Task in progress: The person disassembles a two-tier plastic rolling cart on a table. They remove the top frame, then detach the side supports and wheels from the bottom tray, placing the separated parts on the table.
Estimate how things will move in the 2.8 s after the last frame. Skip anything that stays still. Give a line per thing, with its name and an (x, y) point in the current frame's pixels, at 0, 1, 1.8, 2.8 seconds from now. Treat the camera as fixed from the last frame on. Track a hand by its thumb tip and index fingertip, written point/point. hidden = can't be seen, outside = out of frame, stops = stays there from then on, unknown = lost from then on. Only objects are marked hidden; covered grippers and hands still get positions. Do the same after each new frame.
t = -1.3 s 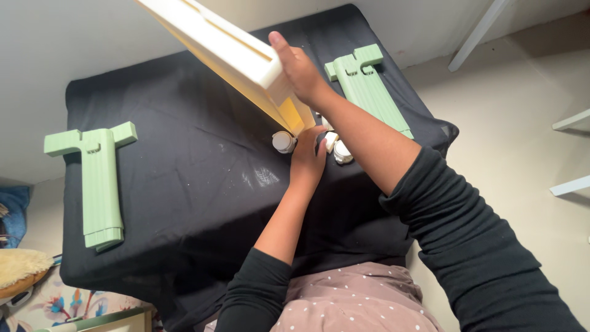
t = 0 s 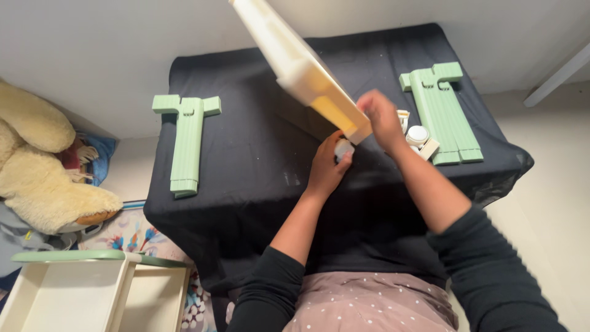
cream plastic tray: (304, 69) (248, 125) (203, 124) (187, 130)
white caster wheel: (343, 149) (309, 191) (244, 196) (256, 195)
left hand: (349, 152)/(341, 132) (298, 205)/(301, 194) (195, 159)/(191, 132) (87, 166)/(115, 135)
right hand: (365, 103)/(360, 106) (294, 188)/(302, 152) (228, 197)/(236, 181) (257, 201)/(253, 155)

